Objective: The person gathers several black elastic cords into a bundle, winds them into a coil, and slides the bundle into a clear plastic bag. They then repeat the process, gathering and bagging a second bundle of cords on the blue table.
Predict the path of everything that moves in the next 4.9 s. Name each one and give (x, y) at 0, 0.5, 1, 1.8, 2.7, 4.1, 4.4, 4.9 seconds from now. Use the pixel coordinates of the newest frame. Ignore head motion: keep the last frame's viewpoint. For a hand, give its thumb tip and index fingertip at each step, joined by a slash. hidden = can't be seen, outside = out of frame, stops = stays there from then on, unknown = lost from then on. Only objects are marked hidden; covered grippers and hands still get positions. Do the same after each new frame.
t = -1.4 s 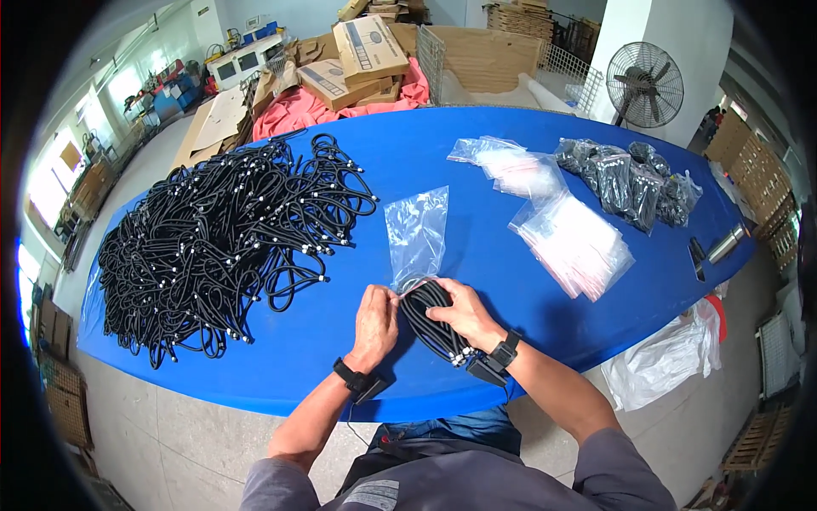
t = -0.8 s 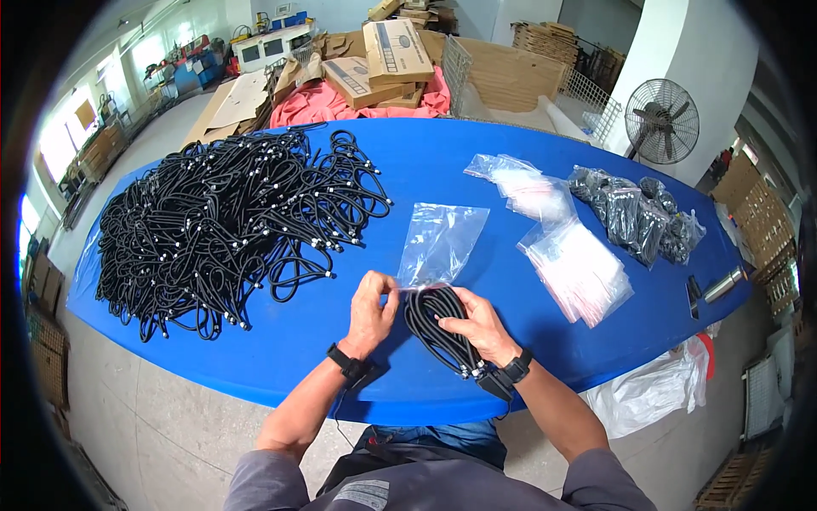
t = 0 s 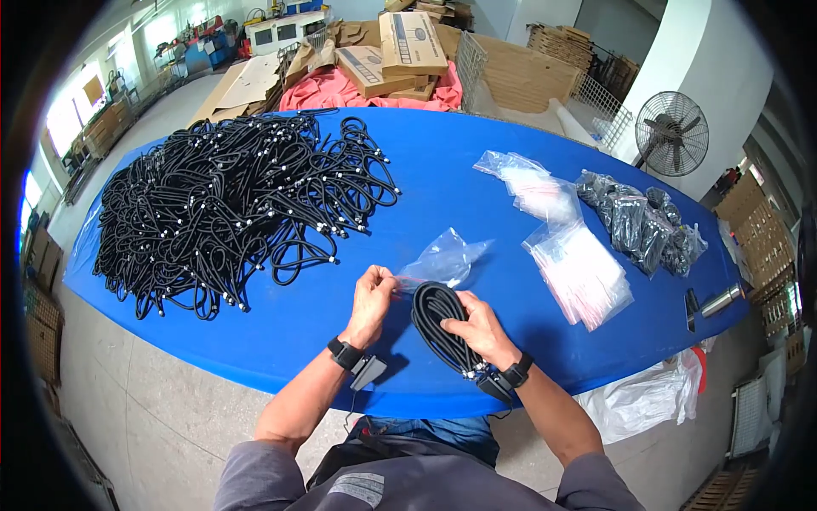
coiled bundle of black elastic cords: (444, 327) (443, 336) (446, 329) (447, 323) (444, 352) (467, 356) (446, 327) (427, 330)
clear plastic zip bag: (442, 262) (450, 278) (418, 257) (388, 272) (392, 284) (390, 295) (371, 292) (367, 282)
left hand: (396, 282)/(394, 284) (410, 286)/(409, 291) (378, 288)/(390, 267) (393, 290)/(387, 288) (388, 282)/(385, 289) (410, 302)/(399, 304) (403, 295)/(393, 301) (397, 288)/(393, 303)
right hand: (445, 319)/(440, 296) (445, 334)/(433, 309) (447, 327)/(437, 298) (456, 321)/(444, 295) (447, 358)/(419, 331) (471, 355)/(450, 332) (455, 333)/(437, 311) (426, 326)/(421, 310)

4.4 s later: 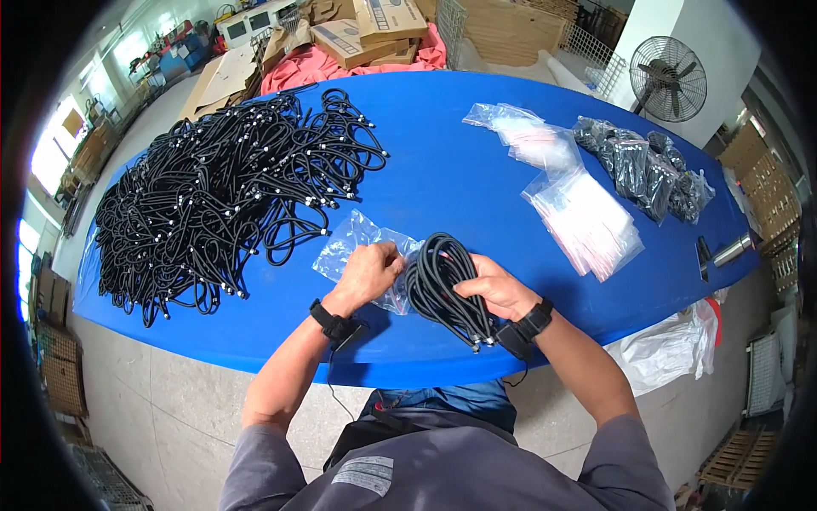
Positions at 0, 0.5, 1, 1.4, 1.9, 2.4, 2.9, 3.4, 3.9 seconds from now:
coiled bundle of black elastic cords: (446, 286) (427, 292) (431, 309) (433, 306) (432, 292) (427, 224) (442, 251) (440, 254) (436, 256)
clear plastic zip bag: (365, 258) (359, 248) (380, 226) (379, 225) (405, 201) (443, 141) (486, 189) (489, 184) (450, 214)
left hand: (398, 257)/(388, 265) (391, 251)/(389, 266) (412, 285)/(407, 276) (417, 311)/(415, 291) (404, 258)/(408, 249) (427, 210)/(418, 182) (448, 263)/(435, 213) (443, 272)/(422, 215) (420, 274)/(417, 241)
right hand: (455, 292)/(435, 270) (425, 288)/(419, 271) (420, 288)/(429, 260) (422, 283)/(432, 268) (424, 268)/(431, 259) (430, 213)/(437, 195) (456, 272)/(449, 228) (451, 280)/(442, 244) (440, 281)/(437, 248)

